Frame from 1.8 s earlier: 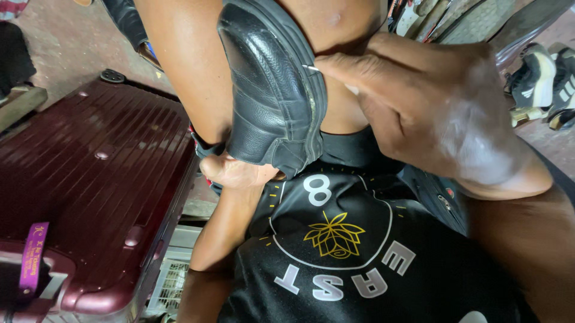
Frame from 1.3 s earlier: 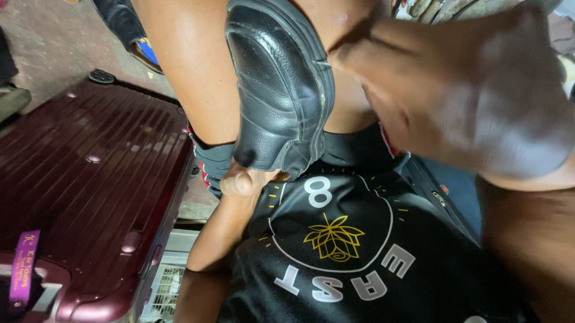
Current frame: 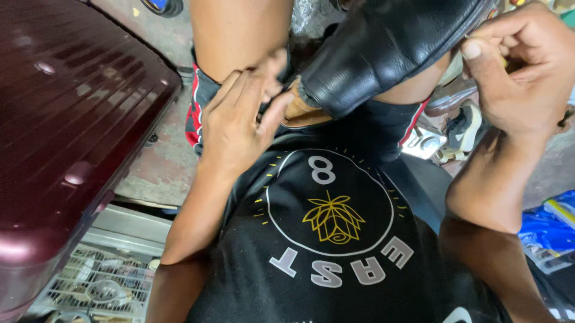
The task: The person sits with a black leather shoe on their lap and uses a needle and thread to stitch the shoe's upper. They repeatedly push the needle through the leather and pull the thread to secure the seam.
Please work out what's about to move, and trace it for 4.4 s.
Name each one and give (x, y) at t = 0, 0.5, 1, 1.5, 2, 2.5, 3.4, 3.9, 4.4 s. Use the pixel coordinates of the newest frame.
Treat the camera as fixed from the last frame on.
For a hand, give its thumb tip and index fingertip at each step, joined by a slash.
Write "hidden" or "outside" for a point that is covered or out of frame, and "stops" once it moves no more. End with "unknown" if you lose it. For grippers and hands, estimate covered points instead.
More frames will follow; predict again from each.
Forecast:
black leather shoe: (386, 49) (382, 51) (349, 68) (333, 65) (319, 63) (318, 67) (444, 32) (360, 58) (354, 55)
stitching awl with yellowish handle: (503, 59) (456, 62) (460, 110) (441, 93) (418, 87) (427, 99) (442, 120) hidden hidden
thin black thread: hidden hidden (178, 81) (398, 92) (392, 86) (401, 93) (427, 102) (255, 66) (245, 61)
left hand: (284, 100)/(272, 65) (268, 103)/(278, 103) (316, 100)/(333, 72) (312, 91)/(331, 73) (293, 89)/(311, 75) (243, 113)/(262, 99) (431, 114)/(465, 71) (396, 141)/(465, 83) (405, 141)/(467, 73)
right hand: (474, 47)/(481, 51) (460, 65)/(463, 67) (432, 98)/(433, 97) (430, 88)/(434, 88) (413, 98)/(440, 99) (432, 119)/(489, 97) (410, 110)/(428, 105) (440, 98)/(445, 110) (494, 93)/(508, 81)

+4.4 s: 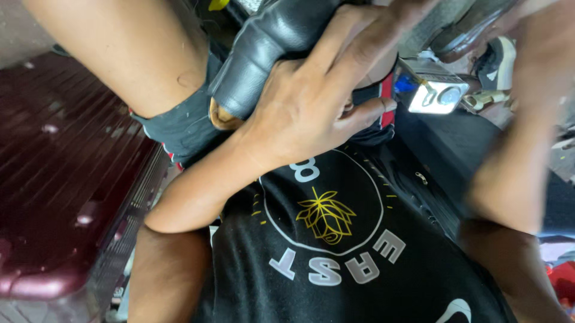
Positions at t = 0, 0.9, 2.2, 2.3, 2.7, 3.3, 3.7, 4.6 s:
black leather shoe: (270, 45) (304, 47) (292, 44) (287, 45) (285, 48) (286, 45) (271, 38) (266, 46)
stitching awl with yellowish handle: hidden (414, 32) (415, 80) (420, 78) (448, 66) hidden hidden (353, 36)
thin black thread: (187, 79) (394, 49) hidden hidden (373, 58) (369, 36) (366, 24) hidden
left hand: (368, 112)/(388, 27) (180, 116)/(198, 122) (235, 106)/(217, 137) (231, 107)/(218, 139) (238, 112)/(231, 116) (251, 136)/(252, 94) (156, 59)/(243, 26) (165, 88)/(243, 49)
right hand: (472, 25)/(487, 5) (358, 48)/outside (370, 102)/(421, 0) (356, 88)/(405, 5) (382, 68)/(411, 59) (362, 36)/(377, 33) (407, 38)/(409, 20) (387, 48)/(367, 34)

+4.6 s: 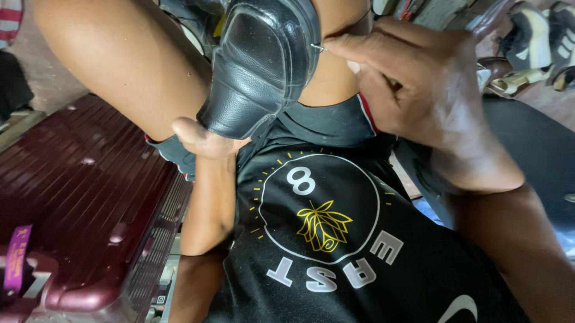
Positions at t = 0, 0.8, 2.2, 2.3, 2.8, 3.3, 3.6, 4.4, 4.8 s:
black leather shoe: (261, 65) (276, 70) (338, 40) (339, 40) (329, 39) (300, 51) (298, 58) (287, 56) (281, 64)
stitching awl with yellowish handle: (325, 48) (402, 31) hidden hidden outside (432, 21) (376, 51) (368, 49) (356, 51)
thin black thread: hidden hidden hidden hidden (221, 149) hidden hidden (363, 53) (355, 57)
left hand: (173, 116)/(241, 69) (238, 127)/(250, 96) (178, 151)/(176, 150) (199, 155)/(182, 143) (204, 168)/(203, 167) (268, 93)/(272, 73) (277, 96)/(282, 67) (274, 95)/(272, 62) (276, 93)/(273, 58)
right hand: (361, 55)/(337, 45) (360, 33)/(365, 30) outside outside outside (411, 20)/(396, 20) (398, 43)/(384, 43) (383, 44)/(379, 48) (380, 49)/(375, 49)

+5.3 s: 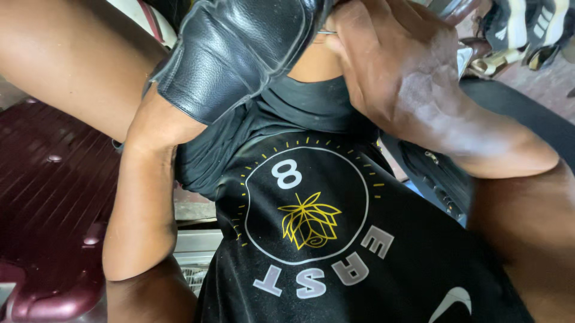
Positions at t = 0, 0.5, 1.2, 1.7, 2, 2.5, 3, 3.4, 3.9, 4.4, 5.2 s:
black leather shoe: (241, 49) (238, 56) (231, 43) (219, 49) (228, 58) (224, 63) (227, 65) (245, 51) (247, 55) (266, 42) (240, 53)
stitching awl with yellowish handle: (328, 33) (344, 56) (362, 82) (415, 69) (427, 58) (446, 42) (464, 27) (396, 5) (402, 1) (396, 16) (386, 7)
thin black thread: (322, 39) (337, 27) (351, 35) (340, 64) (332, 84) (321, 114) (338, 66) (358, 7) (343, 14) (123, 115) (355, 6)
left hand: (227, 87)/(229, 57) (199, 101)/(212, 74) (344, 62)/(349, 46) (320, 96)/(336, 46) (354, 98)/(346, 21) (364, 101)/(342, 24) (185, 125)/(176, 108) (172, 89)/(142, 79) (204, 123)/(189, 112) (123, 135)/(119, 136) (190, 118)/(184, 104)
right hand: (344, 49)/(355, 36) (387, 31)/(416, 10) (350, 100)/(377, 60) (371, 89)/(389, 79) (375, 40)/(390, 23) outside (491, 9)/(445, 3) (356, 28)/outside (360, 22)/outside (360, 16)/outside (330, 22)/outside

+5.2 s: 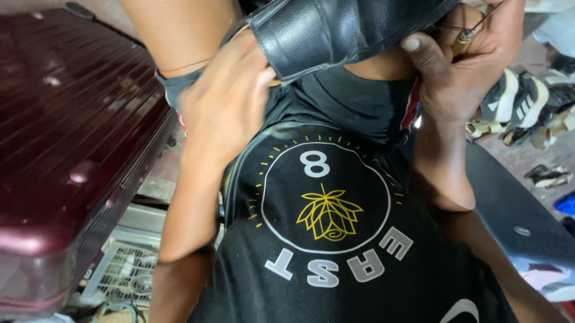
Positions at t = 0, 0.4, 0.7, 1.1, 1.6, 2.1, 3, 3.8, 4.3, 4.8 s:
black leather shoe: (341, 31) (335, 28) (322, 27) (326, 24) (341, 21) (361, 11) (285, 48) (317, 48) (348, 33) (359, 45)
stitching awl with yellowish handle: (463, 40) (434, 54) (436, 68) (448, 58) (446, 37) (440, 51) (429, 73) (403, 35) (449, 45) (482, 47)
thin black thread: (449, 29) (425, 38) (412, 43) (407, 44) (190, 58) (202, 48) (202, 48) (202, 48) (202, 48) (216, 83)
left hand: (257, 79)/(257, 63) (233, 47)/(206, 89) (237, 49)/(213, 88) (250, 65)/(237, 70) (256, 73)/(222, 104) (327, 31)/(297, 8) (148, 12)/outside (228, 73)/(285, 54) (295, 97)/(314, 56) (102, 90)/(107, 99)
right hand: (409, 37)/outside (391, 45)/(447, 3) (393, 84)/(455, 0) (411, 58)/(428, 63) (414, 6)/(430, 25) outside/(447, 12) (414, 49)/(407, 32) (444, 56)/(430, 44) (423, 45)/(434, 40) (455, 43)/(458, 51)

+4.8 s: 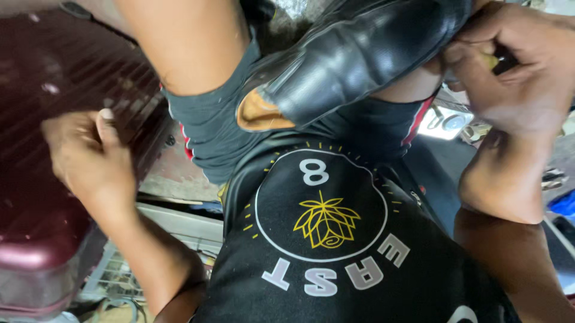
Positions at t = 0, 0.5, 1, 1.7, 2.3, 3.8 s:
black leather shoe: (359, 58) (354, 59) (335, 62) (328, 56) (316, 64) (312, 64)
stitching awl with yellowish handle: (485, 60) (501, 52) (481, 54) (427, 51) hidden hidden
thin black thread: (215, 102) (226, 125) (302, 100) (426, 59) hidden (426, 50)
left hand: (101, 103)/(107, 111) (224, 124)/(213, 121) (267, 105)/(276, 113) (311, 86)/(312, 49) (302, 84)/(309, 56) (257, 107)/(276, 91)
right hand: (458, 55)/(460, 63) (479, 51)/(482, 43) (460, 61)/(462, 47) (450, 69)/(445, 55) (450, 71)/(442, 54) (441, 83)/(480, 74)

